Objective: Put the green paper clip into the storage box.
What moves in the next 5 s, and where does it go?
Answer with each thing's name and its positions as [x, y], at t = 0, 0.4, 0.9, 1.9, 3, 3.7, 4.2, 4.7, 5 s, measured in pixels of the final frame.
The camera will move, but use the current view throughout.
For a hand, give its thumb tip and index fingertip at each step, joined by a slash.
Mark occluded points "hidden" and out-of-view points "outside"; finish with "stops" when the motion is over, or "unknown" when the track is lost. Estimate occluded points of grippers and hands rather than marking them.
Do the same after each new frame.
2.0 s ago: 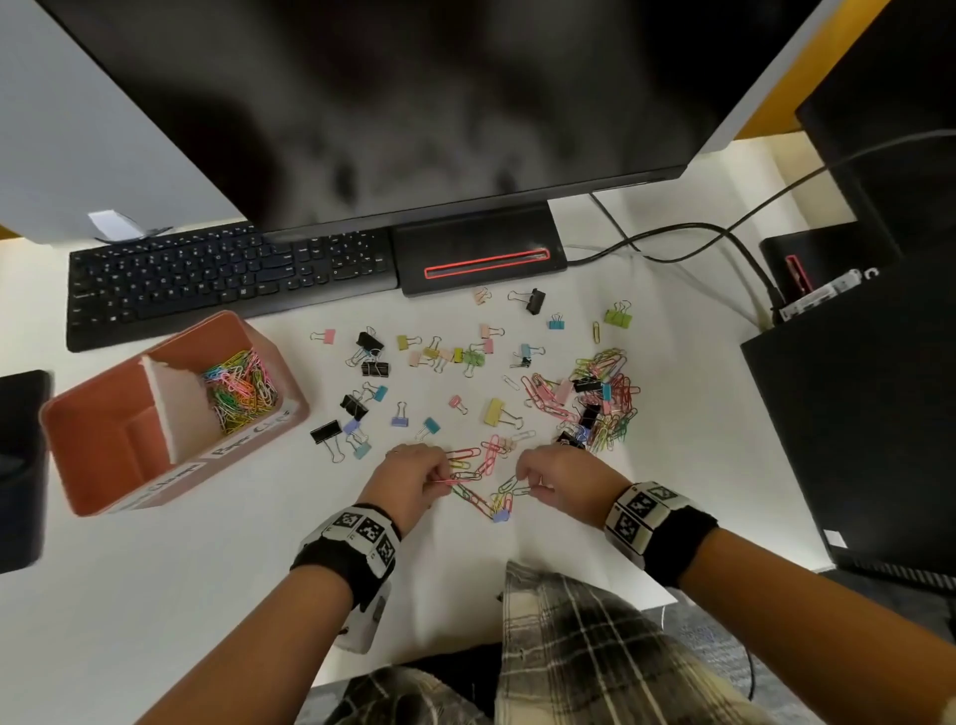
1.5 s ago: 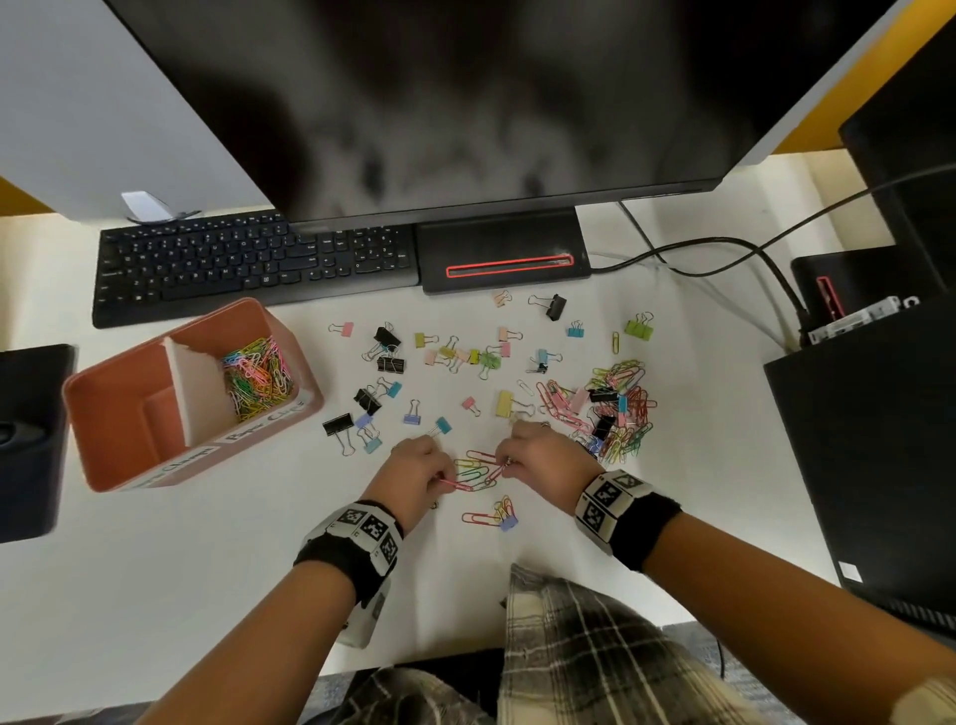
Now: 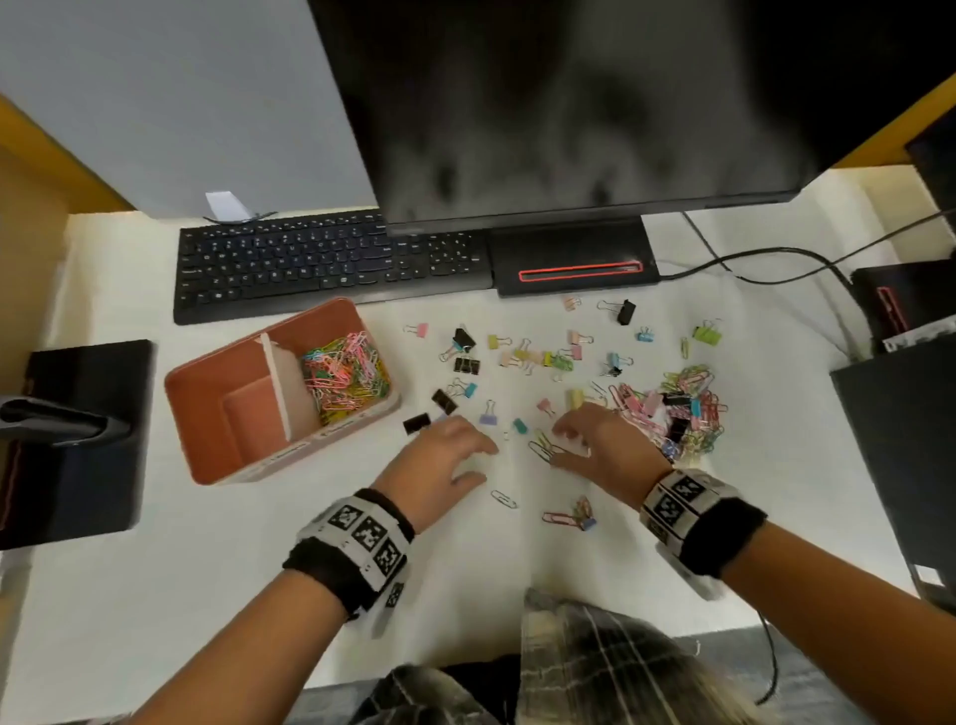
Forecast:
green paper clip: [542, 448] [546, 450] [561, 451] [613, 462] [593, 506] [623, 474] [596, 479] [584, 438] [374, 357]
pink paper clip: [559, 519] [559, 519] [559, 519] [556, 491] [538, 472] [589, 492] hidden hidden hidden
yellow paper clip: hidden [581, 509] [581, 509] [581, 509] hidden [578, 501] [547, 475] [528, 455] [342, 373]
purple binder clip: [586, 523] [586, 523] [586, 523] [586, 523] [584, 515] [609, 433] [609, 433] hidden hidden
left hand: [483, 473]/[495, 451] [513, 501]/[512, 499] [514, 498]/[504, 499] [553, 493]/[550, 486] [531, 477]/[533, 473] [587, 503]/[573, 486] [547, 471]/[545, 470] [526, 451]/[527, 457] [343, 379]/[336, 375]
right hand: [550, 459]/[555, 431] [553, 456]/[550, 449] [568, 459]/[561, 448] [618, 461]/[604, 447] [595, 508]/[580, 505] [616, 481]/[597, 463] [592, 474]/[588, 476] [574, 437]/[570, 445] [375, 359]/[371, 362]

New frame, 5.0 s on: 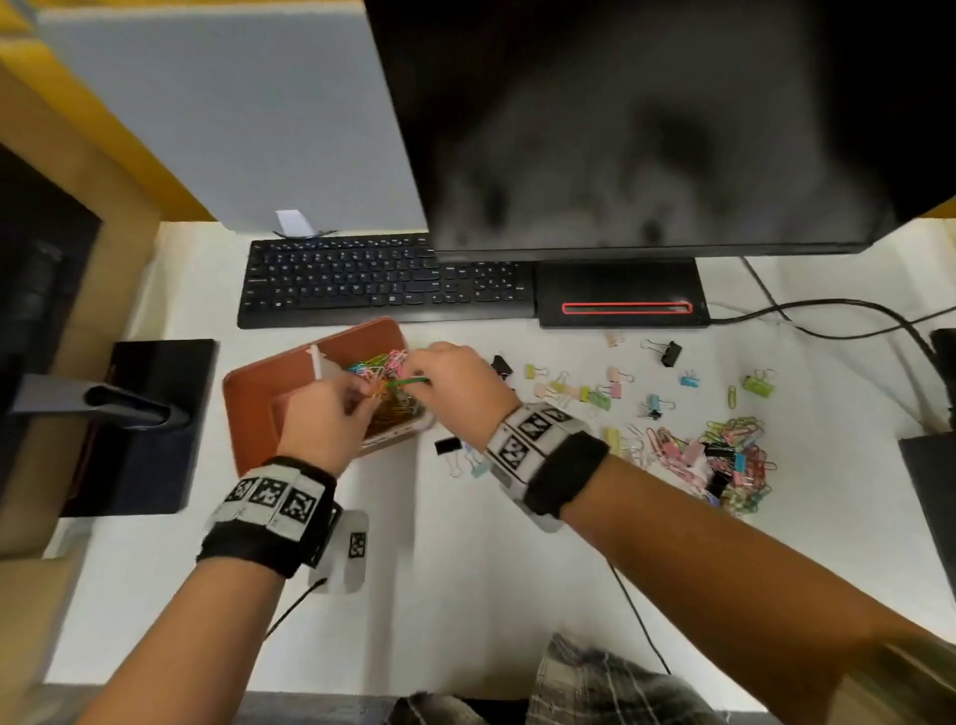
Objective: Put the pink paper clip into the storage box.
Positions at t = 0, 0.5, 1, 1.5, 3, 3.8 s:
left hand: [378, 397]/[372, 392] [483, 405]/[497, 387] [657, 469]/[665, 450] [655, 466]/[653, 432] [639, 472]/[656, 461] [633, 449]/[628, 444]
right hand: [409, 382]/[406, 383] [561, 426]/[555, 413] [734, 454]/[733, 435] [742, 439]/[732, 410] [710, 431]/[697, 416] [724, 434]/[716, 428]

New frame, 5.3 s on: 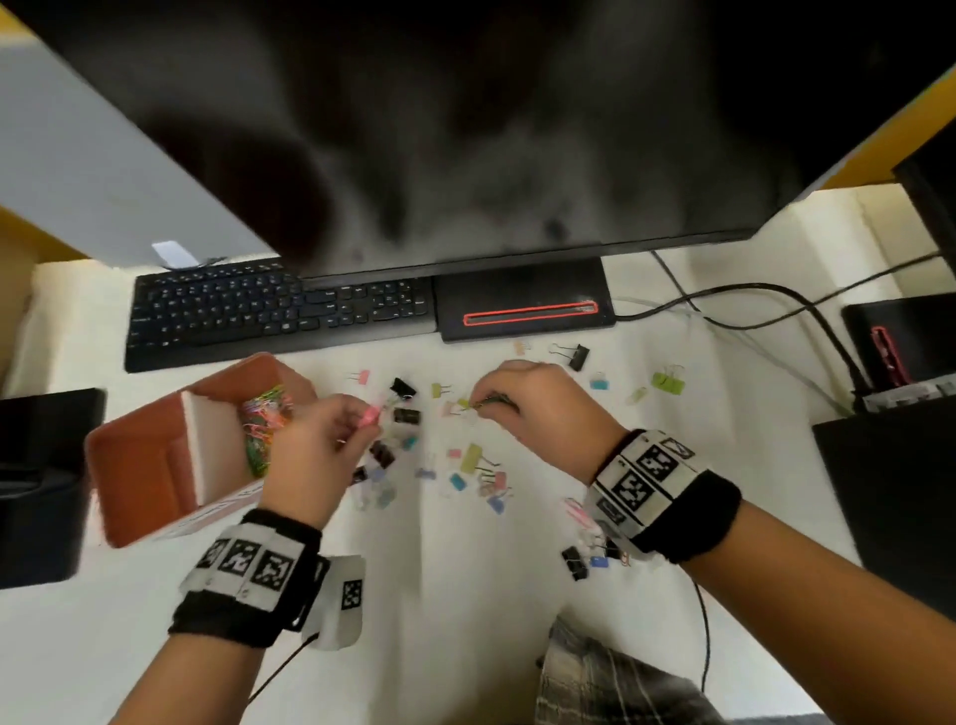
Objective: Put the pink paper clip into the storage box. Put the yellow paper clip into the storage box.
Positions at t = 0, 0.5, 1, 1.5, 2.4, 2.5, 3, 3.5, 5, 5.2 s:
yellow paper clip: hidden hidden hidden hidden hidden hidden [591, 421] [591, 421] [603, 466] [597, 464]
pink binder clip: [571, 443] [571, 443] [571, 443] [571, 443] [571, 443] [576, 434] [691, 406] hidden [694, 416] [694, 416]
left hand: [377, 428]/[375, 419] [219, 419]/[232, 399] [431, 375]/[401, 353] [424, 355]/[387, 342] [403, 375]/[411, 367] [410, 369]/[421, 372] [544, 457]/[551, 426] [535, 428]/[527, 397] [604, 457]/[618, 446] [612, 462]/[610, 463]
right hand: [482, 405]/[472, 402] [258, 395]/[268, 376] [592, 410]/[593, 390] [535, 415]/[530, 386] [577, 428]/[575, 400] [566, 444]/[556, 418] [673, 417]/[669, 385] [652, 411]/[636, 411] [648, 484]/[642, 442] [646, 468]/[636, 448]

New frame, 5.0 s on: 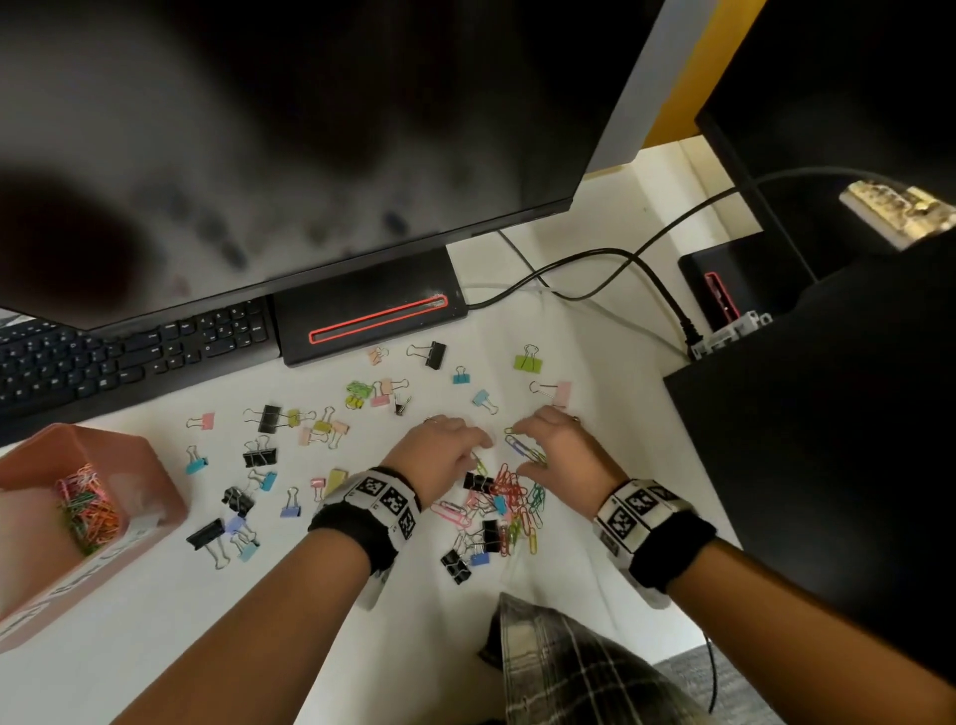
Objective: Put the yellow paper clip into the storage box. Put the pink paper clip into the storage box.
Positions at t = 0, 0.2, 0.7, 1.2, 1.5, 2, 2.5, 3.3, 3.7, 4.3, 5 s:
yellow paper clip: [478, 462] [471, 461] [454, 458] hidden hidden hidden hidden hidden hidden hidden hidden
pink paper clip: [450, 513] [450, 513] [450, 513] [448, 502] [446, 496] [443, 494] [436, 485] hidden hidden hidden hidden
left hand: [475, 453]/[490, 439] [485, 456]/[484, 457] [451, 457]/[455, 449] [456, 502]/[460, 495] [442, 489]/[438, 487] [434, 487]/[433, 488] [431, 481]/[428, 483] [28, 530]/[28, 500] [320, 514]/[330, 489] [441, 467]/[453, 454] [471, 494]/[464, 467]
right hand: [522, 470]/[512, 430] [519, 454]/[509, 436] [519, 449]/[512, 446] [519, 501]/[499, 482] [499, 480]/[492, 467] [502, 458]/[496, 444] [513, 445]/[504, 439] [5, 504]/[4, 494] [458, 482]/[455, 454] [528, 502]/[528, 494] [513, 470]/[507, 459]

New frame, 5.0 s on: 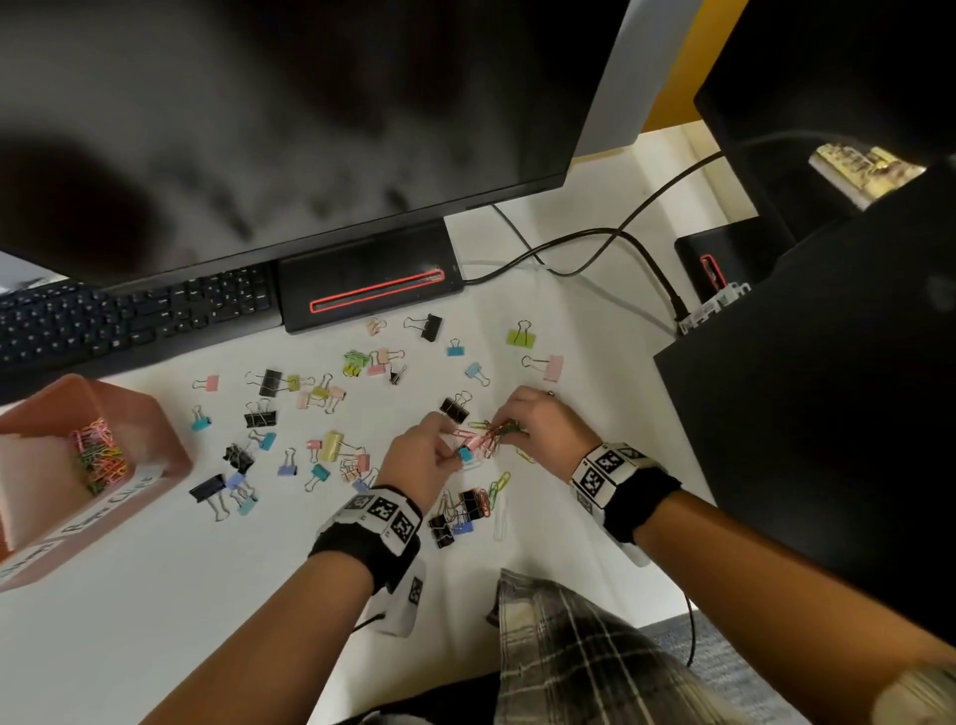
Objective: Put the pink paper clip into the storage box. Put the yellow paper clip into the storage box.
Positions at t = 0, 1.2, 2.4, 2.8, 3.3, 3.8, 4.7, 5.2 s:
bunch of red and green paper clips: [497, 432] [490, 432] [41, 418] hidden hidden hidden hidden hidden
pink paper clip: [466, 438] [463, 434] [32, 446] hidden hidden hidden hidden hidden
bunch of pink and yellow paper clips: hidden hidden hidden hidden [490, 464] [499, 453] [485, 448] [475, 409]
left hand: [458, 460]/[453, 434] [444, 439]/[448, 434] [22, 460]/[32, 453] [129, 479]/[145, 459] [446, 547]/[440, 500] [398, 487]/[402, 467] [440, 448]/[444, 447] [421, 477]/[436, 465]
right hand: [499, 438]/[494, 428] [499, 426]/[500, 427] [24, 436]/[34, 423] [201, 438]/[207, 433] [499, 519]/[499, 443] [498, 459]/[496, 448] [490, 448]/[489, 443] [483, 416]/[478, 401]

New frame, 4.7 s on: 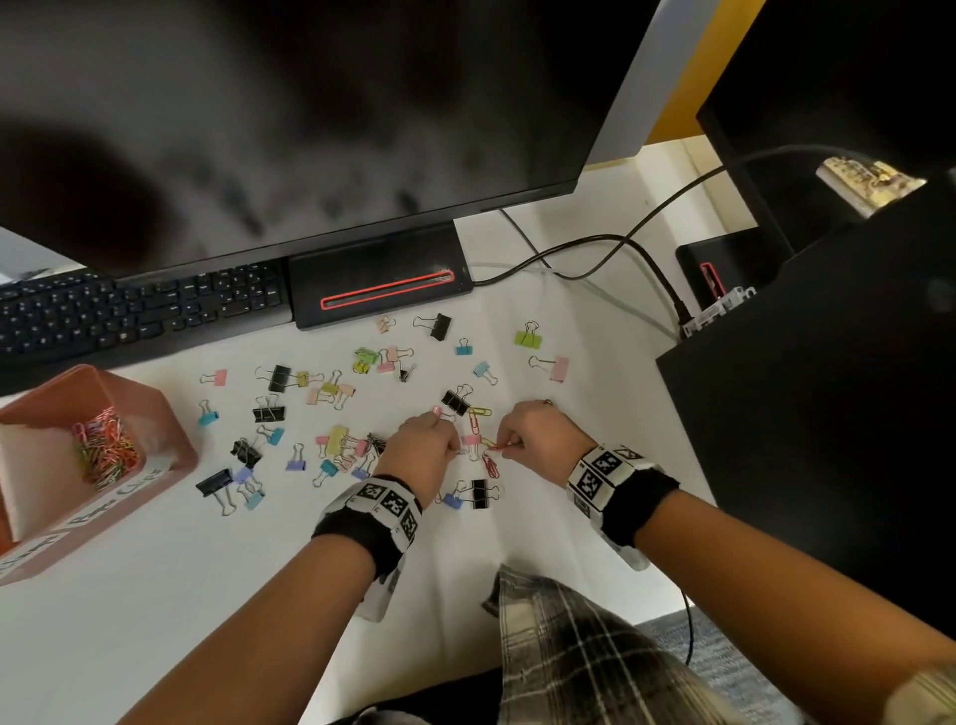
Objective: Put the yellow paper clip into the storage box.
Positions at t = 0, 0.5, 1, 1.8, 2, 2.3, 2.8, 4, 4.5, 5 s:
bunch of pink and yellow paper clips: [494, 445] [486, 407] [490, 418] [534, 410] [541, 443] [519, 447] [514, 437] [533, 425] [484, 404] [486, 423]
left hand: [450, 445]/[453, 445] [432, 473]/[446, 462] [433, 474]/[436, 479] [425, 472]/[424, 475] [427, 477]/[424, 479] [434, 454]/[435, 460] [463, 414]/[466, 411] [467, 491]/[483, 464] [442, 469]/[445, 467] [438, 462]/[446, 454]
right hand: [499, 445]/[498, 441] [493, 414]/[487, 399] [487, 415]/[493, 415] [530, 413]/[536, 419] [539, 449]/[544, 437] [518, 443]/[522, 443] [521, 434]/[519, 430] [537, 433]/[532, 433] [494, 403]/[489, 406] [499, 427]/[488, 424]

